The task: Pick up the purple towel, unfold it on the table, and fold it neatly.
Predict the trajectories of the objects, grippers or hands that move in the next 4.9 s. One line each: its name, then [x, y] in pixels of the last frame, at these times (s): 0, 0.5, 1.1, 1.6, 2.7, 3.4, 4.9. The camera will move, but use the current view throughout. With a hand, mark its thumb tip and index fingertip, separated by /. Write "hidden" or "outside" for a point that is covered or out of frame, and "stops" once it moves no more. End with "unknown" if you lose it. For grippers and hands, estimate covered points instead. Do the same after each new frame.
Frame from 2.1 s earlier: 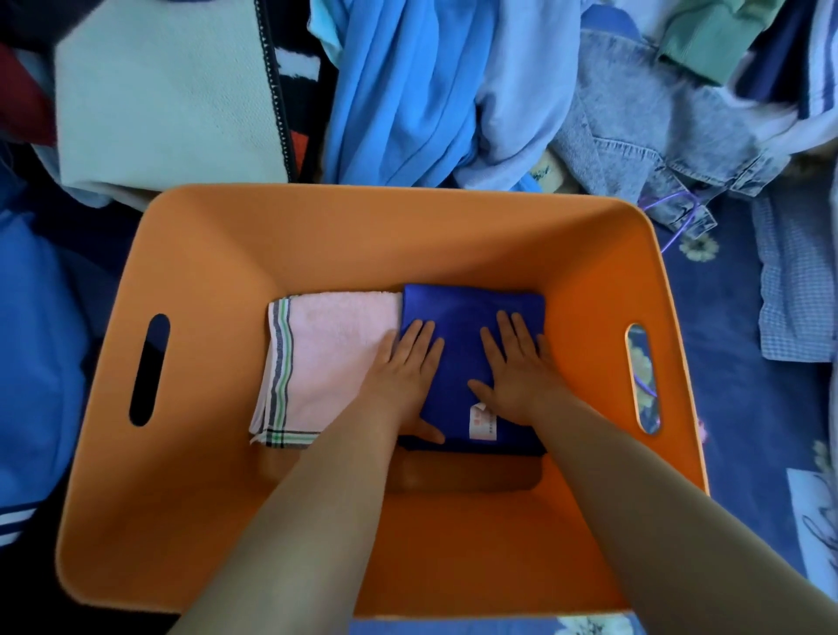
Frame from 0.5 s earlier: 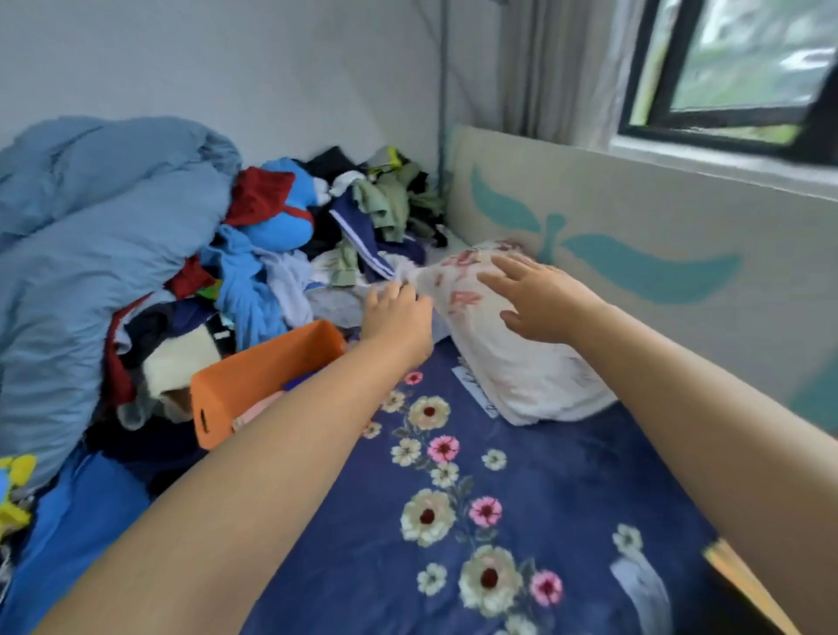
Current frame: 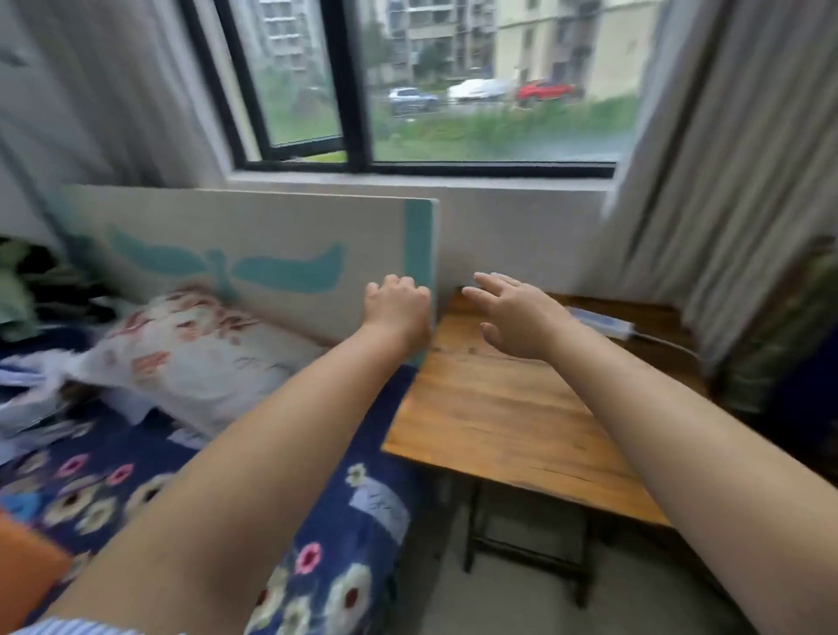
purple towel: [805, 386] [805, 386] [805, 386] outside outside [604, 370] [510, 347]
left hand: [415, 311]/[414, 298] outside/[818, 321] outside outside outside [652, 265]/[647, 277] [479, 308]/[479, 307]
right hand: [477, 321]/[458, 278] outside outside outside outside [696, 253]/[682, 257] [565, 286]/[554, 285]

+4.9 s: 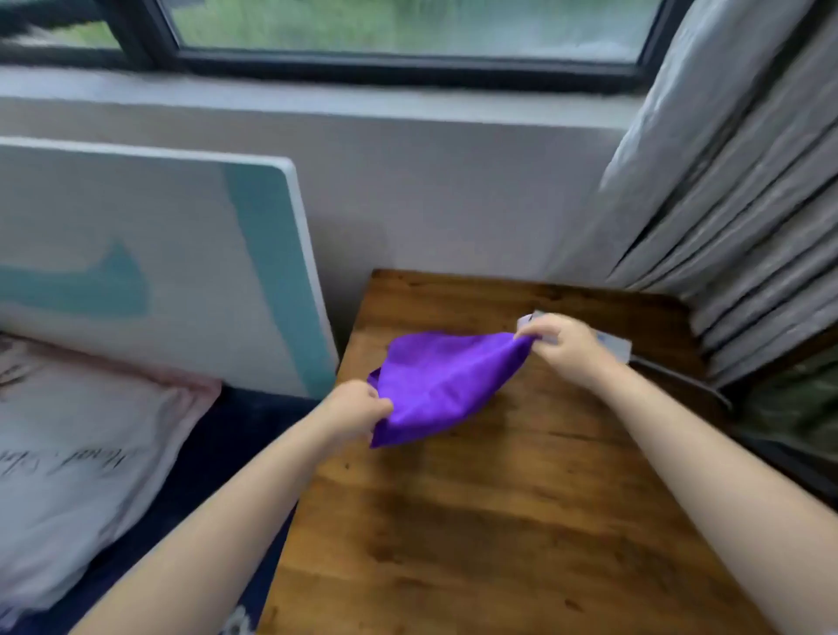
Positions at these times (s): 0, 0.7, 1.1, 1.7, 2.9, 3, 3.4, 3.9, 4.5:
purple towel: [443, 380] [429, 460] [421, 478] [405, 484] [405, 484] [409, 470] [417, 461] [416, 448] [444, 451]
left hand: [380, 406]/[377, 421] [380, 424]/[359, 412] [393, 477]/[380, 481] [336, 481]/[327, 451] [313, 474]/[322, 477] [317, 432]/[321, 436] [390, 364]/[392, 364] [433, 339]/[432, 338] [442, 343]/[437, 341]
right hand: [537, 345]/[516, 340] [488, 433]/[504, 408] [517, 487]/[506, 482] [469, 483]/[460, 450] [521, 509]/[518, 508] [509, 456]/[507, 461] [475, 382]/[473, 385] [487, 416]/[480, 410] [559, 437]/[552, 436]

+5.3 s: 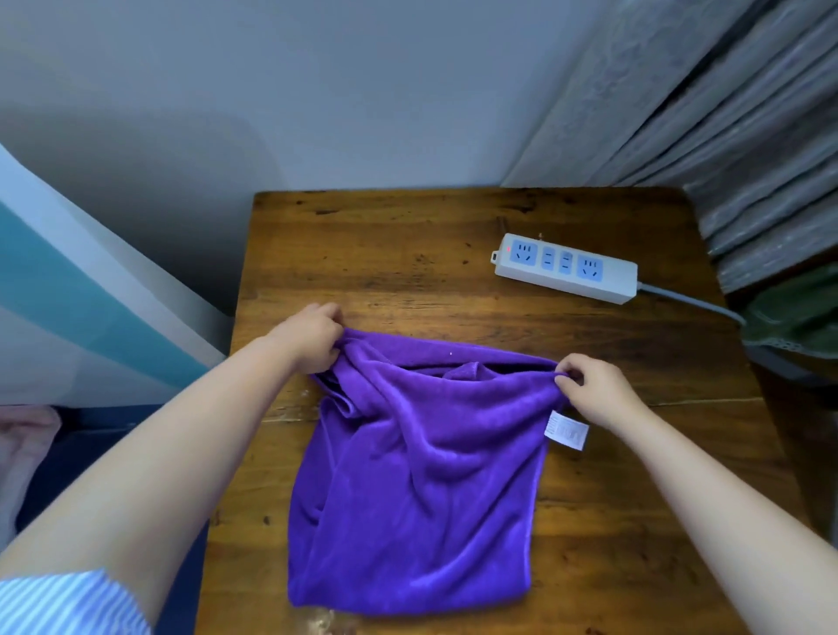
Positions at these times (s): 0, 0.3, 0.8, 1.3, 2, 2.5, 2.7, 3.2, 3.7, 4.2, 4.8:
purple towel: [422, 471] [422, 474] [423, 478] [531, 486] [837, 603] outside [725, 460] outside outside outside outside
left hand: [342, 343]/[337, 334] [339, 356]/[336, 349] [343, 352]/[331, 354] [145, 377]/[142, 405] outside/[86, 46] unknown
right hand: [558, 376]/[551, 379] [565, 377]/[560, 383] [579, 385]/[567, 386] [809, 318]/outside unknown

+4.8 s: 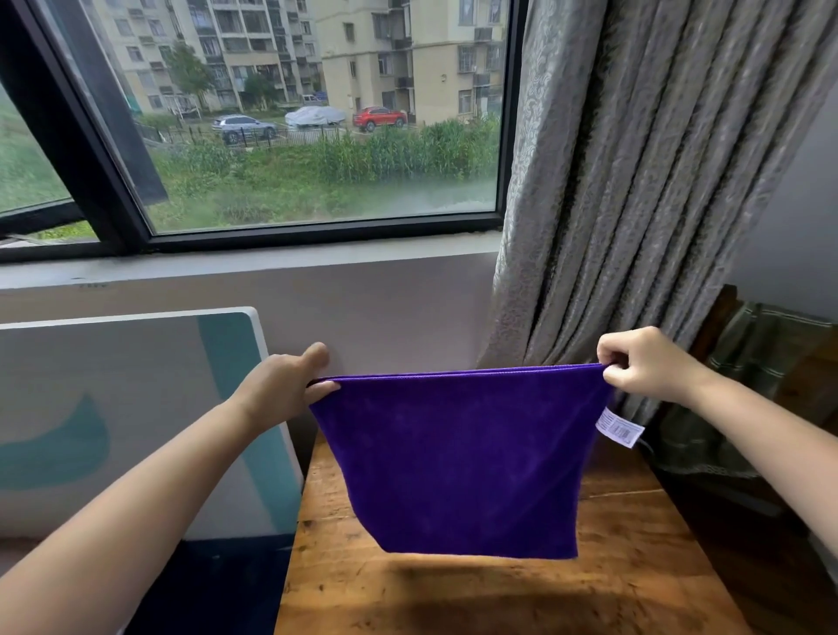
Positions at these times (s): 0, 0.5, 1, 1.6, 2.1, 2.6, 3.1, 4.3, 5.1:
purple towel: [465, 458] [457, 439] [455, 423] [425, 364] [430, 509] [448, 606] [449, 599] [463, 572] [452, 578]
left hand: [331, 396]/[318, 370] [322, 375]/[330, 371] [316, 363]/[321, 359] [305, 299]/[308, 298] [322, 560]/[324, 562] outside [356, 544]/[351, 552] [385, 501]/[392, 504] [351, 496]/[328, 491]
right hand: [608, 373]/[614, 373] [597, 367]/[580, 363] [589, 351]/[577, 348] [567, 294]/[550, 292] [560, 541]/[555, 548] outside [533, 541]/[534, 554] [515, 474]/[514, 475] [522, 474]/[520, 476]

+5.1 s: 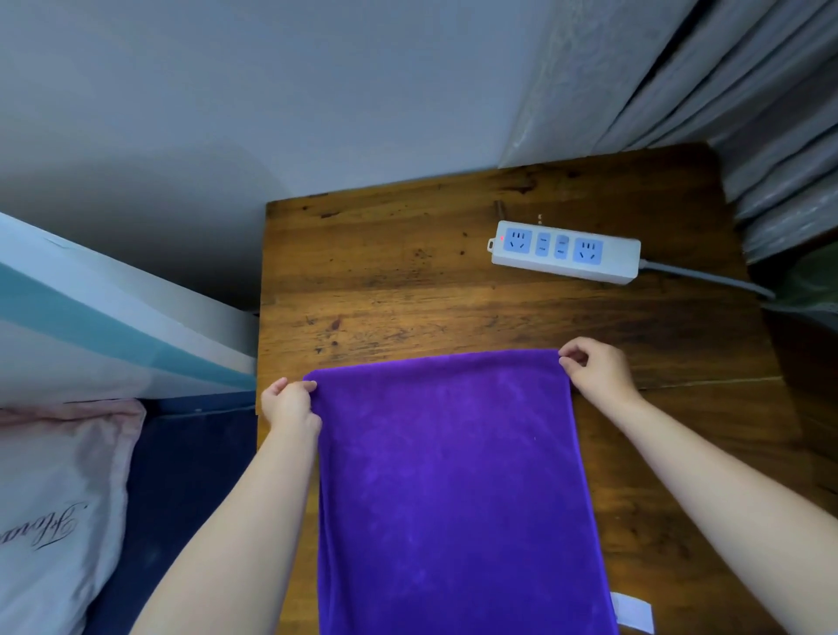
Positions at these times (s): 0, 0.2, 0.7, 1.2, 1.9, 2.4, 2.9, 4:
purple towel: [456, 498] [453, 487] [454, 484] [453, 491] [453, 474] [456, 461] [449, 463] [448, 473]
left hand: [317, 390]/[287, 377] [308, 389]/[290, 371] [317, 380]/[291, 370] [302, 383]/[280, 368] [304, 343]/[296, 329] [371, 550]/[363, 530] [321, 594]/[324, 572] [337, 524]/[327, 494]
right hand: [565, 356]/[561, 353] [565, 351]/[560, 350] [565, 349]/[559, 344] [564, 348]/[561, 345] [564, 309]/[559, 300] [479, 500]/[475, 461] [483, 536]/[488, 492] [516, 502]/[520, 462]

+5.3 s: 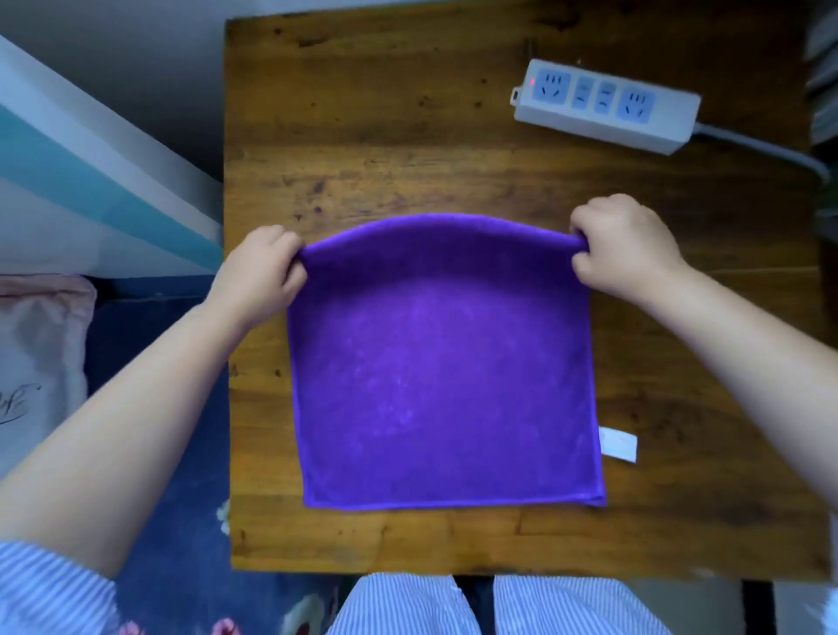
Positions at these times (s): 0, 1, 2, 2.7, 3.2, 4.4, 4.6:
purple towel: [445, 360] [449, 436] [450, 429] [451, 428] [513, 428] [441, 450] [439, 448]
left hand: [298, 256]/[287, 260] [308, 513]/[306, 521] [350, 400]/[315, 357] [463, 396]/[463, 362] [572, 330]/[580, 330] [331, 423]/[350, 412] [329, 432]/[351, 407]
right hand: [587, 247]/[584, 237] [619, 518]/[619, 518] [525, 393]/[539, 354] [560, 476]/[600, 446] [625, 435]/[662, 404] [424, 540]/[412, 512] [414, 555]/[408, 522]

